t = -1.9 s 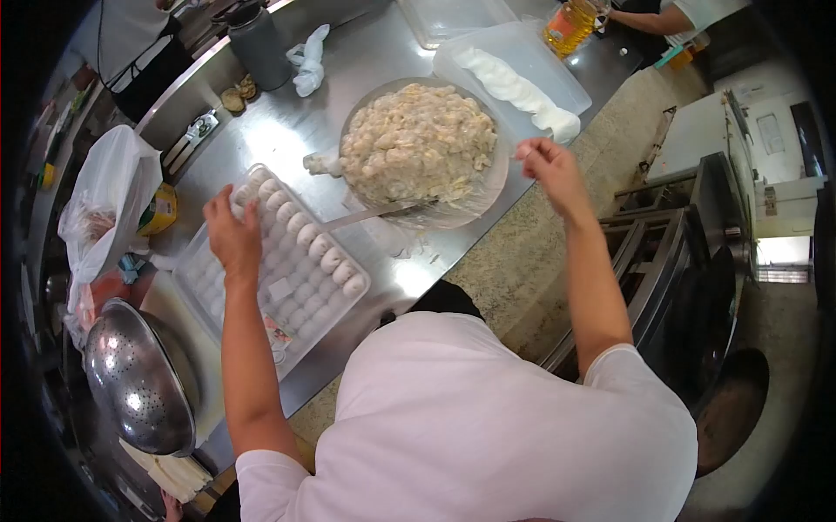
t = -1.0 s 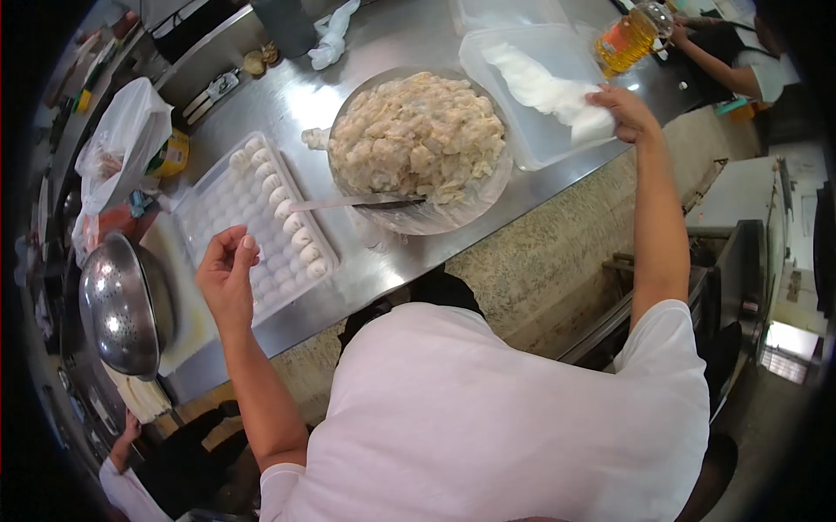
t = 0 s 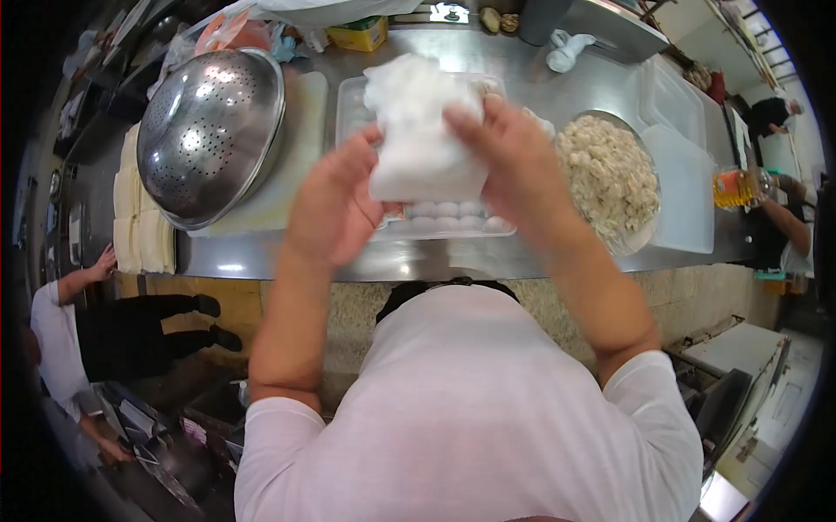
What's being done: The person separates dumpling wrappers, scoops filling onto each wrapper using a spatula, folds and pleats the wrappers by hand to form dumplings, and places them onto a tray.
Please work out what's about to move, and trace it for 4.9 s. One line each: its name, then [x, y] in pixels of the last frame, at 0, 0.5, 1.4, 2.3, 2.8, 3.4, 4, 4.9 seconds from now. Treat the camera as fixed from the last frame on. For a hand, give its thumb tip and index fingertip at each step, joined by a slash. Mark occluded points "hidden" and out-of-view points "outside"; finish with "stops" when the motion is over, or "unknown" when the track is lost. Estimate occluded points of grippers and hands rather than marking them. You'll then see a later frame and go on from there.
stack of white dumpling wrappers: [421, 130] [398, 199] [386, 210] [382, 185] [395, 178] [401, 178] [410, 178] [408, 181]
round white dumpling wrapper: hidden hidden [405, 161] hidden hidden hidden hidden [487, 178]
left hand: [348, 129]/[404, 119] [393, 254]/[390, 223] [361, 270]/[367, 229] [366, 242]/[376, 202] [383, 233]/[399, 196] [392, 234]/[415, 200] [422, 241]/[441, 204] [391, 215]/[412, 177]
right hand: [451, 110]/[441, 115] [415, 202]/[424, 187] [420, 155]/[415, 153] [383, 207]/[384, 189] [405, 203]/[405, 187] [411, 207]/[420, 189] [445, 207]/[445, 195] [511, 165]/[500, 155]

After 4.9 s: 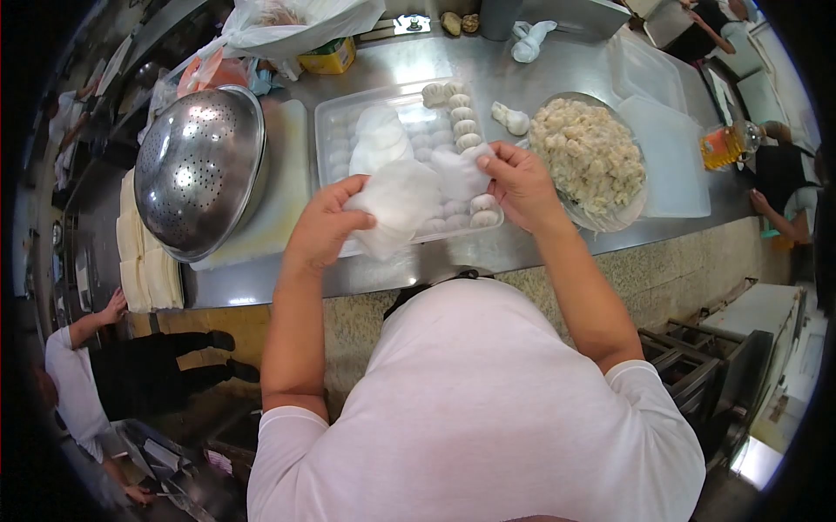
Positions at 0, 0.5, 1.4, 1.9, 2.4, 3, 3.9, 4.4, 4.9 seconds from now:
stack of white dumpling wrappers: [389, 189] [374, 172] stops
round white dumpling wrapper: [460, 172] [526, 185] [638, 246] [642, 251] [627, 248] [622, 247] [635, 249] [639, 237] [599, 205]
flat metal spatula: hidden hidden [566, 197] [586, 198] [590, 205] [596, 218] [641, 243] [574, 197] hidden
left hand: [372, 221]/[388, 183] [516, 175]/[517, 156] [544, 189]/[555, 170] [567, 199]/[578, 193] [577, 207]/[588, 202] [570, 218]/[583, 210] [612, 241]/[633, 234] [559, 197]/[565, 186] [583, 194]/[582, 190]
right hand: [481, 156]/[470, 148] [554, 173]/[540, 166] [663, 244]/[648, 228] [665, 255]/[654, 239] [652, 242]/[635, 233] [645, 236]/[629, 229] [658, 233]/[638, 228] [658, 227]/[641, 218] [607, 226]/[606, 194]

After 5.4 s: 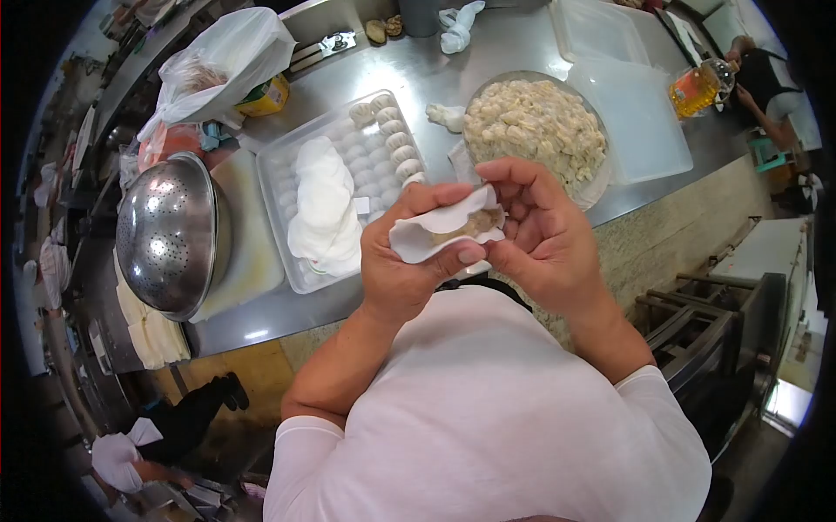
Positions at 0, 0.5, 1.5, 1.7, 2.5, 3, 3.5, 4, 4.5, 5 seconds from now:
round white dumpling wrapper: [448, 227] [333, 233] [370, 254] [388, 250] [379, 255] [379, 258] [387, 259] [384, 249] [394, 242] [405, 248]
left hand: [477, 255]/[459, 191] [342, 248]/[341, 203] [412, 273]/[390, 235] [424, 264]/[402, 230] [407, 267]/[391, 239] [393, 268]/[381, 243] [404, 275]/[390, 247] [392, 260]/[381, 235] [399, 257]/[385, 237] [401, 252]/[393, 239]
right hand: [482, 248]/[484, 166] [372, 244]/[378, 208] [420, 250]/[413, 237] [428, 243]/[422, 226] [421, 253]/[411, 244] [407, 261]/[412, 249] [411, 262]/[410, 252] [407, 257]/[407, 244] [407, 247]/[409, 234] [408, 252]/[418, 238]

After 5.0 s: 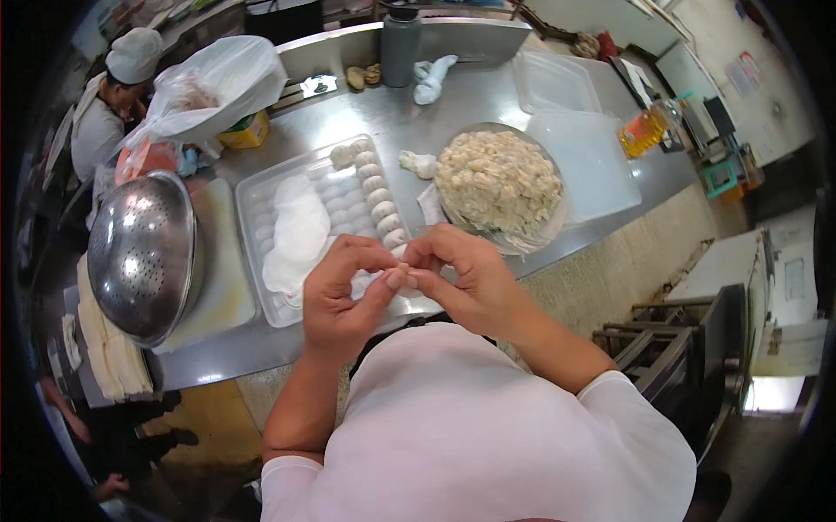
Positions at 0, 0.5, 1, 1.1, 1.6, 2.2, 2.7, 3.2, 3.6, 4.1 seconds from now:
round white dumpling wrapper: [402, 270] [410, 264] [358, 281] [362, 281] [357, 254] [375, 256] [375, 251] [355, 242] [350, 241] [374, 230]
left hand: [398, 275]/[391, 263] [400, 266]/[399, 260] [346, 255]/[361, 233] [343, 253]/[379, 256] [353, 253]/[349, 224] [383, 269]/[372, 237] [380, 262]/[368, 236] [356, 242]/[346, 222] [330, 239]/[352, 226] [358, 229]/[363, 211]
right hand: [407, 273]/[415, 262] [415, 272]/[419, 258] [380, 278]/[370, 269] [376, 267]/[366, 260] [382, 263]/[377, 240] [384, 240]/[392, 254] [382, 231]/[392, 244] [373, 216]/[389, 224] [393, 205]/[394, 220] [398, 200]/[390, 204]

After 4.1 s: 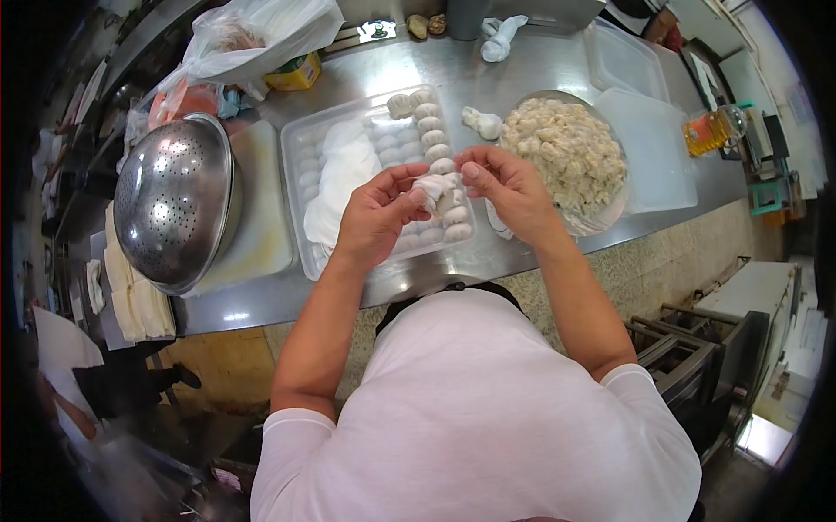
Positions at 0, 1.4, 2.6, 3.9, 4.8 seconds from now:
stack of white dumpling wrappers: [342, 180] [342, 180] [342, 180] [353, 207] [349, 200]
round white dumpling wrapper: [436, 192] [582, 204] [482, 122] stops
flat metal spatula: hidden [569, 213] [515, 207] hidden hidden
left hand: [417, 188]/[424, 168] [517, 215]/[531, 207] [375, 223]/[366, 200] [302, 234]/[297, 221] [306, 219]/[300, 205]
right hand: [468, 162]/[456, 164] [600, 190]/[591, 191] [474, 109]/[479, 105] [349, 202]/[347, 201] [355, 116]/[343, 112]

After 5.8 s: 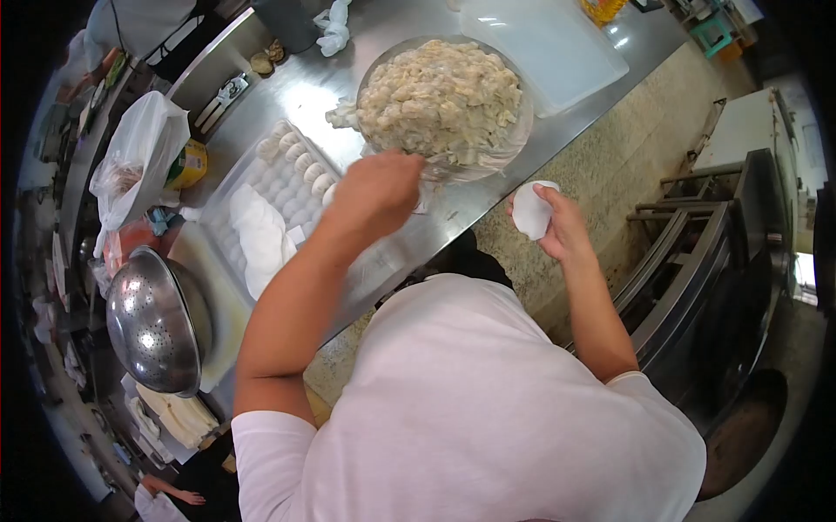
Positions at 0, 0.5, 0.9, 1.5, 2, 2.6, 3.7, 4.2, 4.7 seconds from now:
round white dumpling wrapper: [533, 209] [511, 186] [517, 183] [503, 191] [498, 180] [370, 192] [312, 306] [301, 307] [311, 309]
flat metal spatula: [435, 161] [461, 175] [486, 182] [483, 195] [417, 168] hidden [324, 211] stops
left hand: [397, 179]/[414, 162] [413, 196]/[433, 181] [436, 200]/[461, 179] [421, 217]/[448, 192] [384, 186]/[396, 170] [345, 227]/[356, 179] [355, 306]/[316, 266] [338, 317]/[306, 275] [343, 313]/[311, 278]
right hand: [535, 188]/[525, 187] [530, 163]/[511, 161] [542, 157]/[516, 157] [534, 157]/[500, 162] [517, 148]/[489, 152] [414, 211]/[388, 166] [348, 282]/[330, 272] [346, 296]/[323, 283] [334, 299]/[320, 286]

